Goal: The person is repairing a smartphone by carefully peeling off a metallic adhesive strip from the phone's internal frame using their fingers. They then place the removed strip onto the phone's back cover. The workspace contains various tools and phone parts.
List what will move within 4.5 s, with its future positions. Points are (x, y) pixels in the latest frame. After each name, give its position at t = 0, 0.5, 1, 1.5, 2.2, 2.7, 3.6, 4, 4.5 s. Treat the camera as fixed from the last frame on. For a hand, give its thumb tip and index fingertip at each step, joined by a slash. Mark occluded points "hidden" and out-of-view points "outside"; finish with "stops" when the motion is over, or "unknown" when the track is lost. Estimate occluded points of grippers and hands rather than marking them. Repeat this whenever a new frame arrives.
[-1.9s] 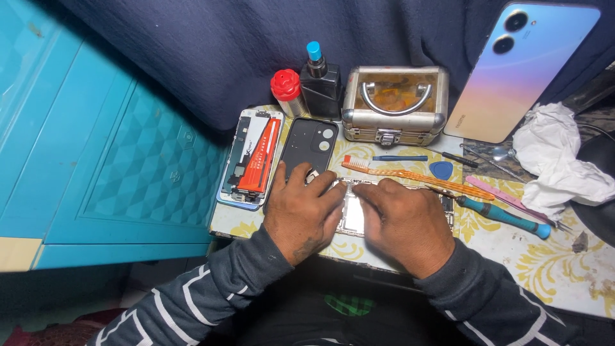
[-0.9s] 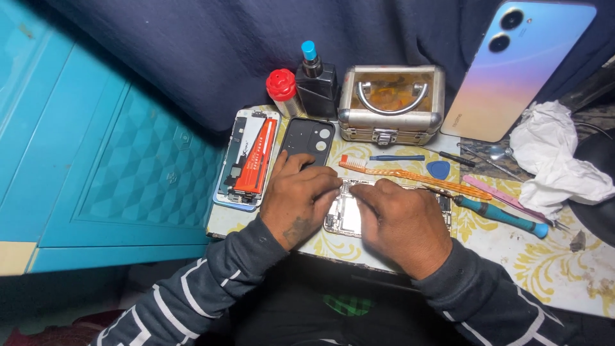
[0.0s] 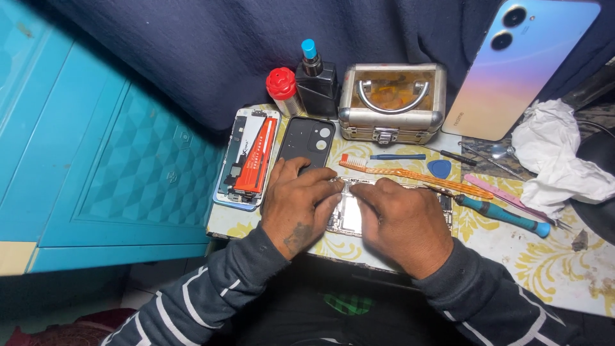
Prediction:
left hand: (339, 195)/(340, 191) (337, 198)/(340, 194) (336, 196)/(338, 193) (335, 189)/(337, 185) (332, 188)/(336, 186) (326, 195)/(334, 193) (334, 187)/(336, 186) stops

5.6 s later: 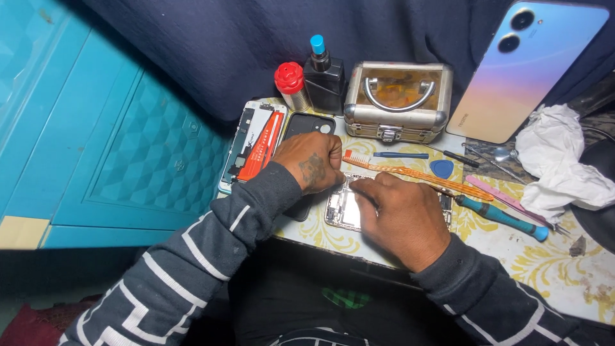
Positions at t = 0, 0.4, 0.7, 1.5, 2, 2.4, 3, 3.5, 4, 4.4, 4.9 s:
left hand: (335, 171)/(333, 172) (341, 172)/(333, 169) (340, 171)/(335, 167) (345, 167)/(335, 156) (342, 176)/(332, 169) (342, 172)/(332, 168) (333, 181)/(337, 169) (334, 190)/(335, 180) (335, 193)/(335, 175) (331, 190)/(337, 176) (332, 195)/(337, 179)

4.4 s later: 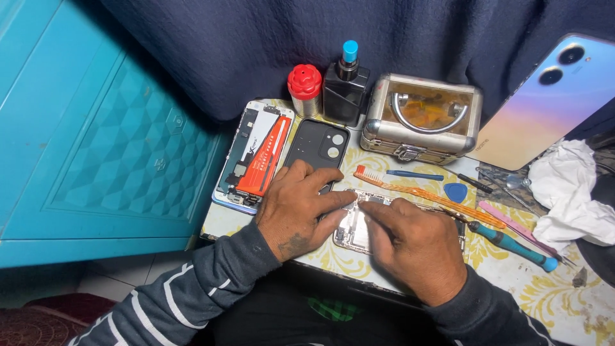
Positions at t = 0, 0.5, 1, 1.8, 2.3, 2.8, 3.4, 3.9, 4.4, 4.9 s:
small metallic strip: (357, 202) (358, 202) (360, 204) (360, 205) (358, 203) (361, 204) (358, 204) (357, 203) (359, 208) (369, 219)
left hand: (345, 210)/(353, 196) (344, 216)/(353, 199) (358, 224)/(355, 197) (360, 214)/(352, 203) (355, 214)/(353, 197) (352, 213)/(361, 198) (350, 210)/(357, 195) (347, 205)/(346, 203) (350, 209)/(348, 208) (358, 226)/(359, 227)
right hand: (374, 216)/(364, 202) (375, 217)/(367, 206) (376, 218)/(367, 207) (375, 219)/(367, 206) (375, 218)/(366, 206) (376, 218)/(367, 206) (375, 218)/(365, 206) (375, 218)/(365, 206) (378, 220)/(371, 208) (384, 222)/(385, 211)

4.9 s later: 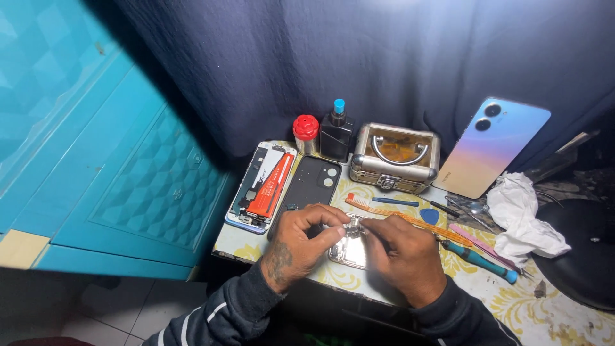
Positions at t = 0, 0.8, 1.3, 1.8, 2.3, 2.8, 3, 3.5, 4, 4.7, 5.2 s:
small metallic strip: (352, 228) (331, 253) (313, 282) (323, 278) (330, 271) (333, 258) (341, 258) (344, 250) (348, 243) (345, 235) (340, 229)
left hand: (342, 231)/(343, 232) (319, 253)/(318, 252) (309, 287)/(306, 281) (323, 281)/(318, 276) (327, 271)/(322, 268) (326, 262)/(326, 263) (331, 260)/(333, 258) (340, 253)/(337, 254) (342, 247)/(341, 246) (341, 236)/(340, 232) (330, 227)/(335, 224)
right hand: (364, 232)/(364, 222) (339, 258)/(338, 255) (320, 285)/(320, 283) (330, 281)/(328, 278) (337, 277)/(331, 263) (345, 271)/(340, 253) (348, 264)/(343, 254) (350, 255)/(348, 253) (353, 245)/(351, 249) (352, 236)/(347, 245) (351, 229)/(347, 231)

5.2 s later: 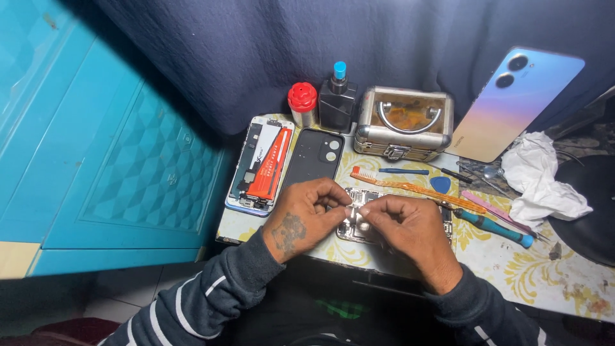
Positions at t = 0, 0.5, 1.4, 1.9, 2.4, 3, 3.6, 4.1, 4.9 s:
small metallic strip: (355, 210) (350, 206) (342, 193) (345, 193) (349, 194) stops
left hand: (345, 209)/(349, 205) (346, 206)/(350, 200) (333, 195)/(340, 185) (342, 196)/(345, 188) (343, 199)/(343, 191) (342, 197)/(343, 190) (342, 197)/(343, 192) (343, 197)/(344, 193) (347, 205)/(345, 193)
right hand: (367, 208)/(363, 211) (358, 205)/(356, 212) (380, 196)/(377, 196) (382, 194)/(378, 196) (382, 195)/(377, 193) (373, 196)/(367, 190) (368, 200)/(358, 197) stops

